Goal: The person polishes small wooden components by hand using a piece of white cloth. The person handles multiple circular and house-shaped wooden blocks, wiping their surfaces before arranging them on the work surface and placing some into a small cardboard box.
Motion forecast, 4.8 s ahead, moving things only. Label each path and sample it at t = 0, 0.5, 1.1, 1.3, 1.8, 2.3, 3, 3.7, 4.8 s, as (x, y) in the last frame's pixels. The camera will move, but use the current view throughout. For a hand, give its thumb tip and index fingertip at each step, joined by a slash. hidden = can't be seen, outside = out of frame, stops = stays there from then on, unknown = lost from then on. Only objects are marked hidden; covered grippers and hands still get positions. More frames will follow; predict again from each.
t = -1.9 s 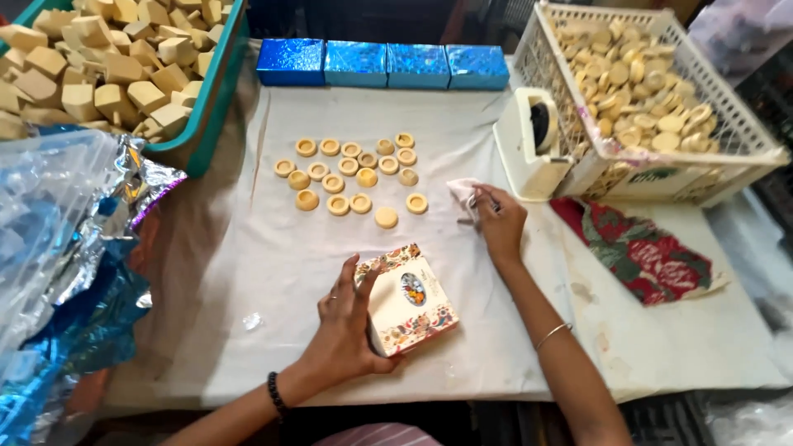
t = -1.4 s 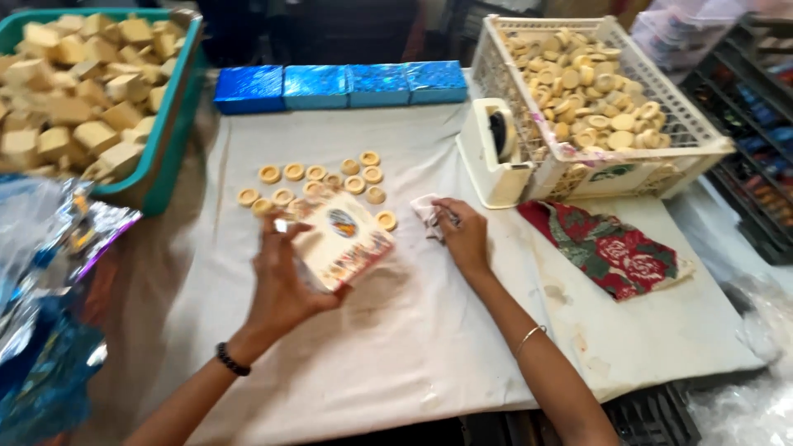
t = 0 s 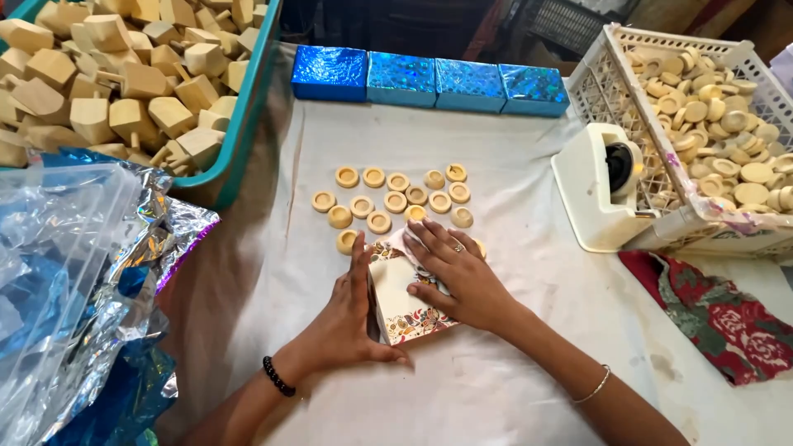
small floral cardboard box: (409, 297) (401, 293) (408, 279) (408, 281) (400, 289) (413, 281) (405, 286) (412, 283) (427, 304)
white polishing cloth: (406, 245) (391, 255) (383, 285) (395, 309) (398, 286) (379, 325) (409, 271) (385, 311) (435, 265)
left hand: (406, 364)/(366, 244) (403, 347)/(360, 243) (399, 350)/(364, 247) (399, 351)/(366, 248) (401, 352)/(374, 251) (392, 353)/(374, 249) (399, 348)/(363, 248) (394, 352)/(368, 253) (411, 372)/(401, 304)
right hand: (413, 287)/(406, 238) (396, 320)/(393, 250) (423, 338)/(380, 289) (430, 333)/(385, 302) (420, 298)/(415, 245) (394, 393)/(374, 307) (397, 346)/(417, 258) (379, 395)/(388, 298) (455, 265)/(436, 237)

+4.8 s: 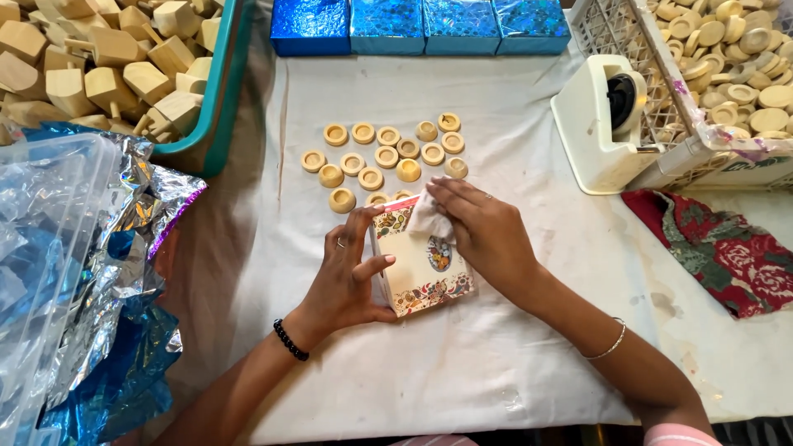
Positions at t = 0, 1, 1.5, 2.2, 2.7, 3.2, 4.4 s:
small floral cardboard box: (421, 255) (401, 211) (301, 50) (308, 57) (307, 59) (308, 58) (301, 58)
white polishing cloth: (428, 216) (474, 178) (516, 161) stops
left hand: (409, 324)/(393, 257) (392, 274)/(337, 210) (328, 82)/(243, 55) (339, 85)/(271, 61) (345, 87)/(271, 59) (345, 89)/(276, 58) (340, 46)/(325, 28)
right hand: (449, 214)/(428, 185) (486, 177)/(484, 167) (529, 150)/(532, 143) (525, 149)/(525, 143) stops

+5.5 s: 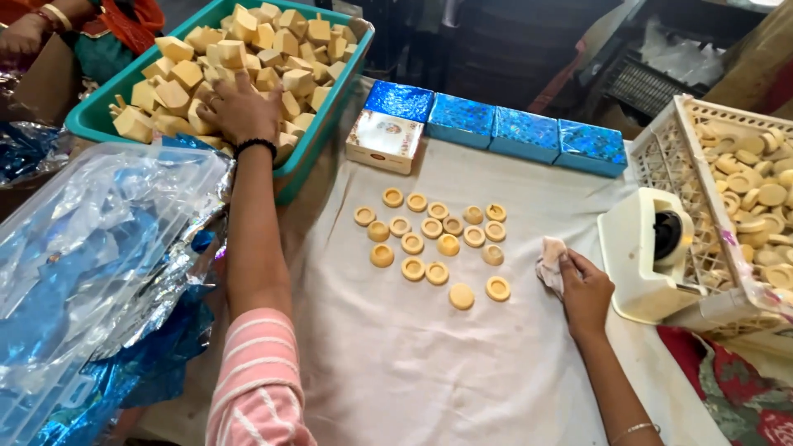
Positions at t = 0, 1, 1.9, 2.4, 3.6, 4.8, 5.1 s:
white polishing cloth: (551, 264) (554, 261) (543, 252) (555, 263) (446, 326) (449, 334) (455, 331)
house-shaped wooden spinning top: hidden hidden hidden (337, 251) (351, 258) stops
left hand: (276, 84)/(236, 73) (241, 87)/(209, 74) (405, 147)/(384, 136) (391, 282)/(379, 256) (430, 315)/(441, 307) (427, 323)/(435, 315) (429, 326)/(439, 316)
right hand: (564, 255)/(568, 249) (565, 251)/(567, 245) (555, 242)/(560, 236) (567, 258)/(568, 249) (461, 332)/(444, 310) (457, 333)/(445, 316) (461, 330)/(455, 313)

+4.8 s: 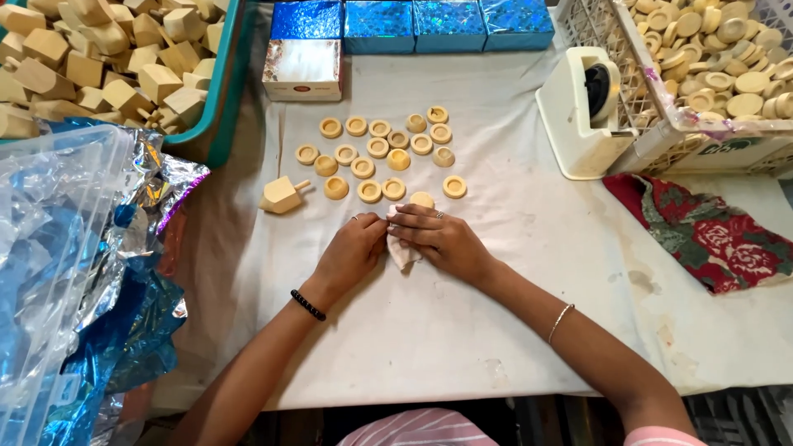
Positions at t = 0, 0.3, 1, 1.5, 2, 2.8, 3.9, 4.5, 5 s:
white polishing cloth: (400, 245) (406, 241) (421, 228) (404, 235) (407, 234) (407, 232) (418, 229) (408, 227) (403, 232)
house-shaped wooden spinning top: hidden hidden (407, 233) hidden hidden hidden (406, 225) (403, 253) (402, 253)
left hand: (381, 241)/(386, 231) (383, 243)/(390, 231) (391, 238)/(391, 228) (379, 236)/(387, 227) (380, 237)/(388, 230) (384, 237)/(391, 229) (396, 235)/(390, 230) (379, 219)/(381, 248) (380, 224)/(387, 244)
right hand: (408, 242)/(392, 229) (410, 238)/(401, 224) (423, 215)/(417, 200) (415, 239)/(400, 222) (405, 247)/(393, 219) (401, 245)/(398, 205) (430, 223)/(417, 201) (412, 243)/(397, 219) (392, 265)/(383, 229)

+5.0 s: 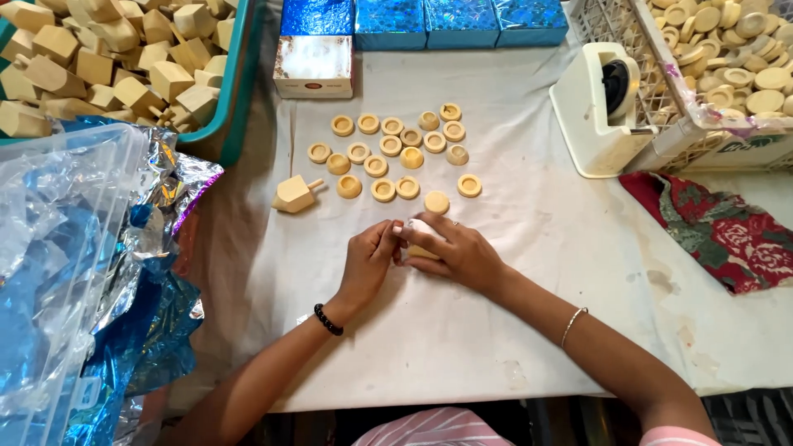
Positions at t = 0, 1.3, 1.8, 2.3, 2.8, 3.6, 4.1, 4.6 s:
white polishing cloth: (420, 232) (447, 210) (417, 247) (415, 226) (418, 224) (406, 236) (419, 233) (410, 237)
house-shaped wooden spinning top: (419, 253) (396, 235) (397, 233) (398, 231) (399, 225) (401, 252) (417, 251) (409, 253)
left hand: (397, 224)/(403, 243) (417, 249)/(397, 218) (416, 262)/(412, 222) (412, 252)/(404, 219) (412, 237)/(407, 218) unknown
right hand: (409, 265)/(400, 229) (460, 230)/(466, 190) (436, 251)/(428, 247) (439, 250)/(417, 225) (443, 233)/(435, 222) (434, 247)/(418, 234) (446, 244)/(431, 234) (437, 245)/(422, 234)

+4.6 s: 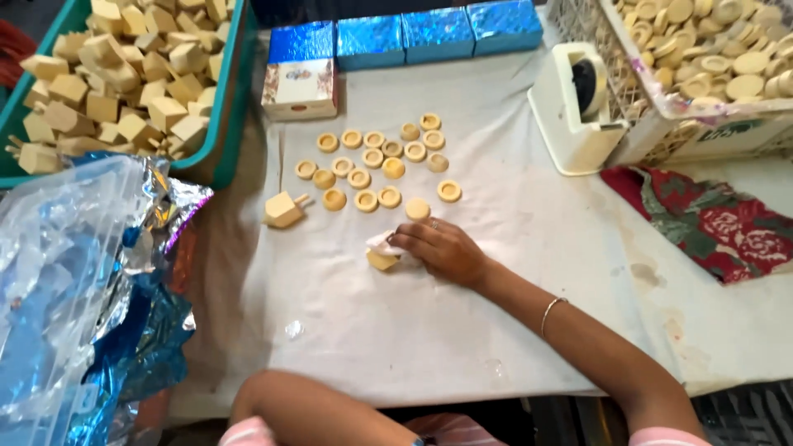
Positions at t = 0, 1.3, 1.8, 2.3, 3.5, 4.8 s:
white polishing cloth: (383, 243) (401, 240) (393, 233) (394, 235) (407, 241) (399, 257)
house-shaped wooden spinning top: (383, 259) (378, 244) (372, 239) (376, 243) (390, 246) (390, 278)
house-shaped wooden spinning top: (283, 209) (283, 209) (283, 209) (283, 209) (283, 209) (342, 207)
left hand: outside/(526, 432) (380, 263)/(368, 229) (380, 255)/(365, 222) (380, 254)/(368, 225) (374, 271)/(383, 255) (322, 230)/(309, 194)
right hand: (411, 249)/(393, 240) (416, 243)/(405, 227) (405, 238)/(395, 226) (406, 243)/(398, 229) (424, 247)/(404, 228) (427, 263)/(401, 247)

